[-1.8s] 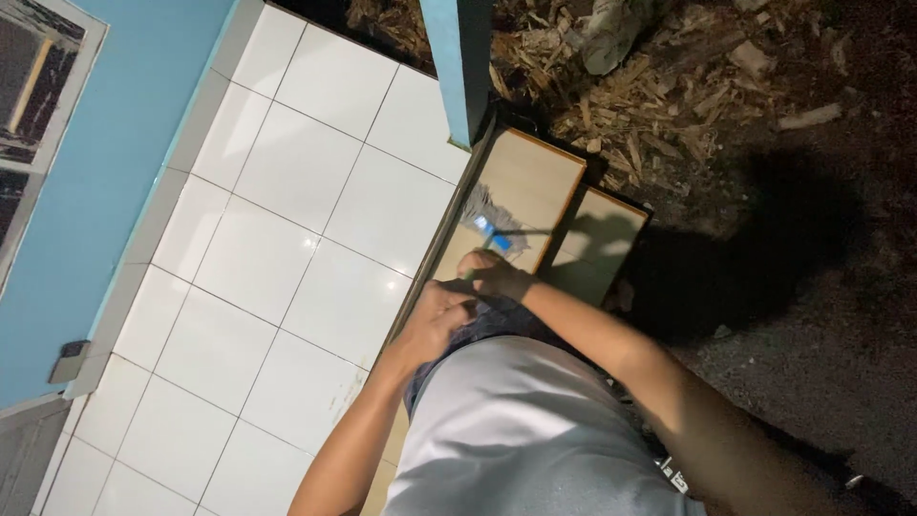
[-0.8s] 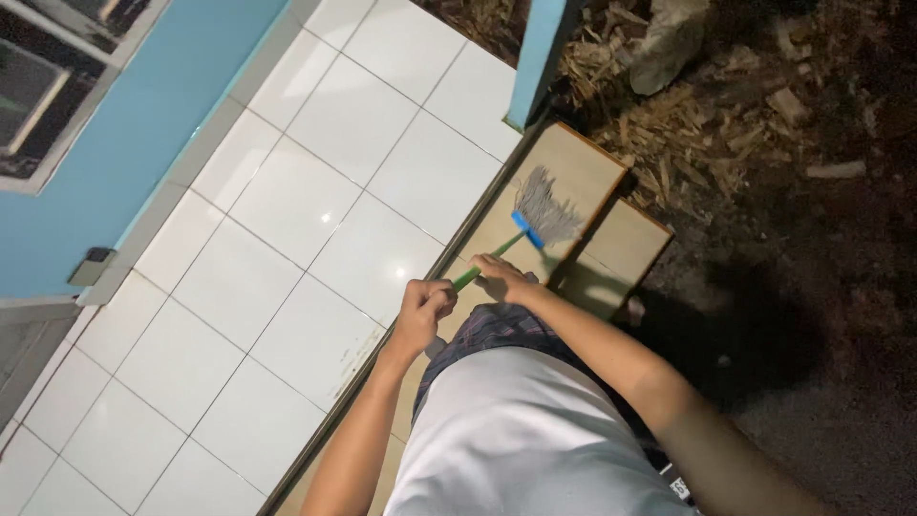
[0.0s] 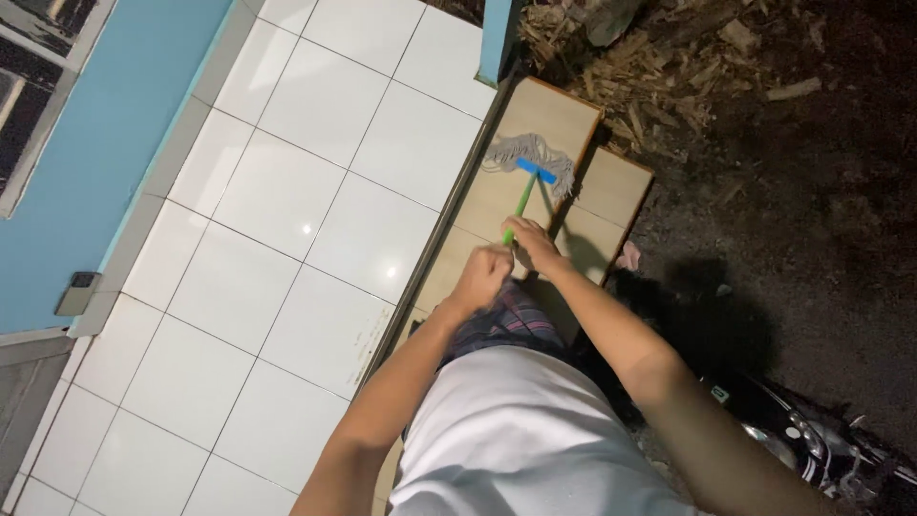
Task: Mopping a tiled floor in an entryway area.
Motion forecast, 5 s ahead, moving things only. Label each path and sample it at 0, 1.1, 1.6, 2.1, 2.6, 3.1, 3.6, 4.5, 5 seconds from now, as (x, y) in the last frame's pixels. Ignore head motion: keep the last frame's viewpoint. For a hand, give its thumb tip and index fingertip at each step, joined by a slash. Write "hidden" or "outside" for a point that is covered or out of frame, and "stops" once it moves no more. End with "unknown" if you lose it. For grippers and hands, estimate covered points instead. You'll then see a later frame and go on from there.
string mop with green handle: (523, 205) (446, 271) (473, 216) (437, 323) (362, 498) (411, 394) (437, 355) outside outside
left hand: (510, 265)/(498, 270) (424, 344)/(413, 344) (447, 264)/(442, 281) (399, 391)/(402, 405) outside (379, 502)/(377, 498) (409, 438)/(408, 444) outside outside
right hand: (513, 245)/(504, 233) (430, 306)/(438, 301) (466, 251)/(458, 233) (433, 361)/(421, 332) (371, 487)/(373, 480) (410, 401)/(406, 389) (432, 384)/(426, 369) outside outside

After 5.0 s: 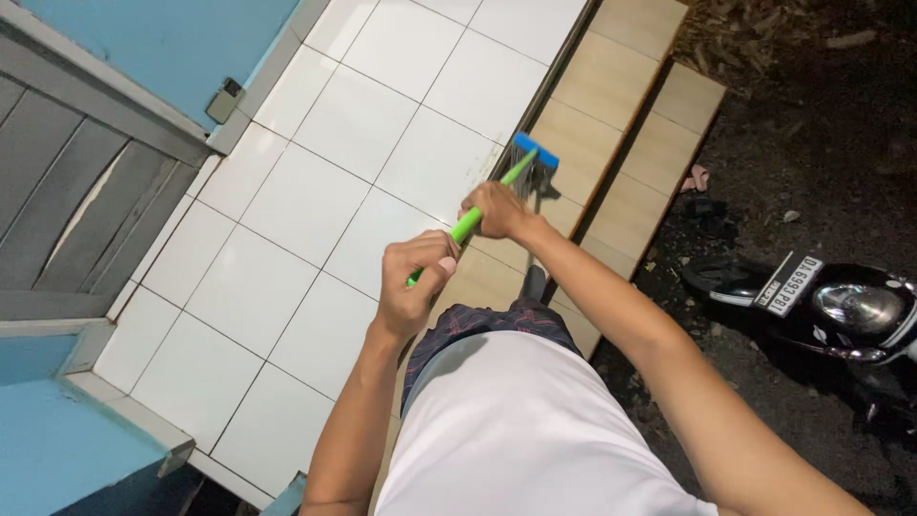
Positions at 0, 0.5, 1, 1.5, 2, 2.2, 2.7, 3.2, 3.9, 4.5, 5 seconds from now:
string mop with green handle: (494, 193) (484, 186) (409, 328) (488, 217) (536, 119) (525, 142) (474, 261) (468, 264) (473, 246) (487, 201) (493, 126)
left hand: (450, 263)/(433, 275) (444, 276)/(438, 297) (351, 470)/(347, 498) (478, 287)/(478, 304) (519, 160)/(520, 178) (506, 208)/(505, 230) (452, 324)/(439, 365) (462, 366)/(456, 383) (445, 330)/(447, 345) (449, 267)/(458, 280) (454, 230)/(457, 248)
right hand: (466, 221)/(472, 221) (440, 216)/(452, 215) (391, 352)/(392, 351) (457, 236)/(469, 238) (521, 172)/(515, 132) (511, 200)/(498, 170) (440, 299)/(445, 300) (445, 301)/(460, 301) (454, 271)/(466, 272) (477, 231)/(475, 225) (477, 151)/(484, 153)

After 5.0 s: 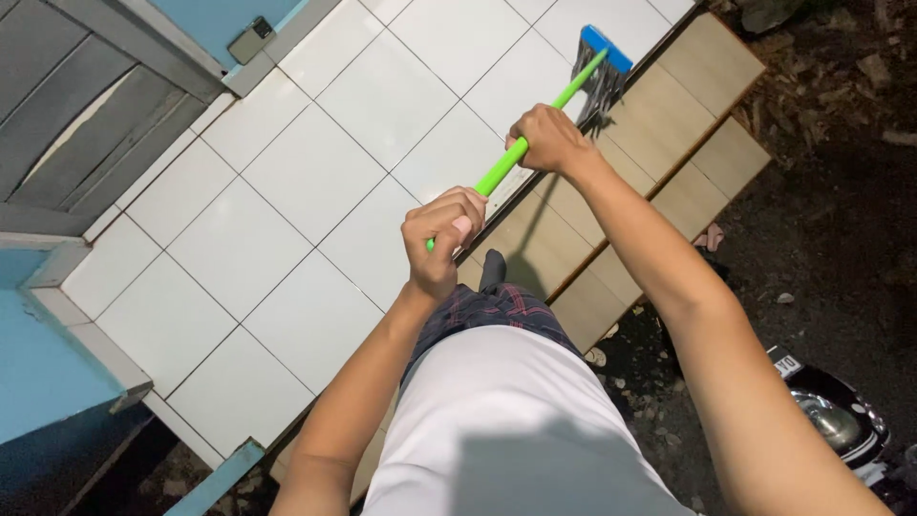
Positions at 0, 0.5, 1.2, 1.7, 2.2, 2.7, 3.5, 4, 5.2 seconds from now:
string mop with green handle: (539, 126) (474, 187) (500, 223) (506, 153) (407, 273) (487, 203) (409, 223) (204, 414) (450, 169)
left hand: (463, 221)/(460, 239) (423, 262)/(413, 284) (489, 339)/(465, 336) (482, 246)/(477, 251) (263, 378)/(267, 395) (451, 288)/(440, 296) (342, 323)/(335, 328) (207, 506)/outside (431, 237)/(427, 247)
right hand: (512, 143)/(518, 148) (445, 221)/(443, 217) (477, 256)/(483, 254) (495, 205)/(484, 185) (368, 299)/(374, 296) (457, 228)/(474, 233) (392, 270)/(386, 238) (221, 439)/(244, 425) (448, 229)/(441, 184)

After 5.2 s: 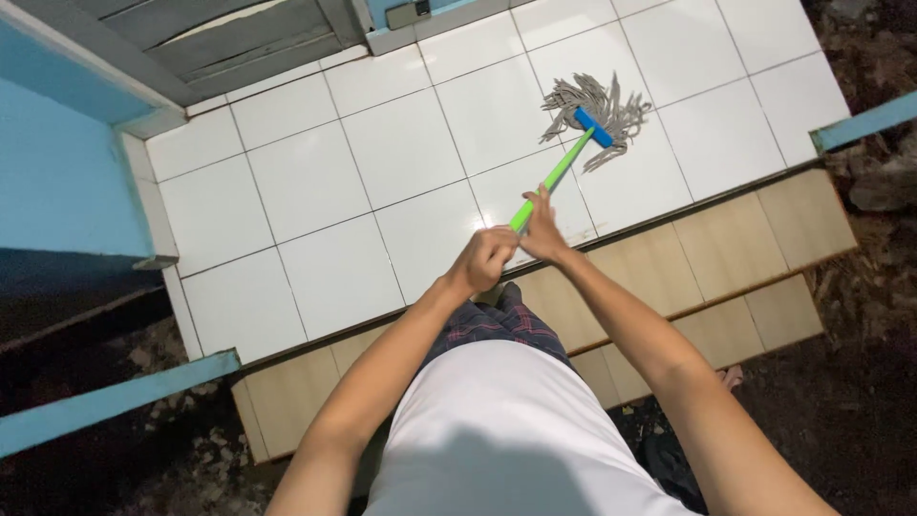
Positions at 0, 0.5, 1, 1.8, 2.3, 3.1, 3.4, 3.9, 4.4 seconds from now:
string mop with green handle: (547, 185) (293, 290) (238, 352) (600, 200) (762, 129) outside outside outside (759, 85)
left hand: (508, 247)/(499, 254) (280, 388)/(279, 395) (292, 454)/(268, 468) (573, 225)/(571, 258) (810, 188)/(746, 206) outside/(916, 100) outside outside (735, 95)/(708, 136)
right hand: (512, 237)/(525, 192) (312, 351)/(294, 303) (261, 368)/(281, 363) (532, 203)/(542, 212) (659, 157)/(673, 169) (835, 93)/(861, 80) (831, 103)/(846, 114) outside (662, 116)/(673, 128)

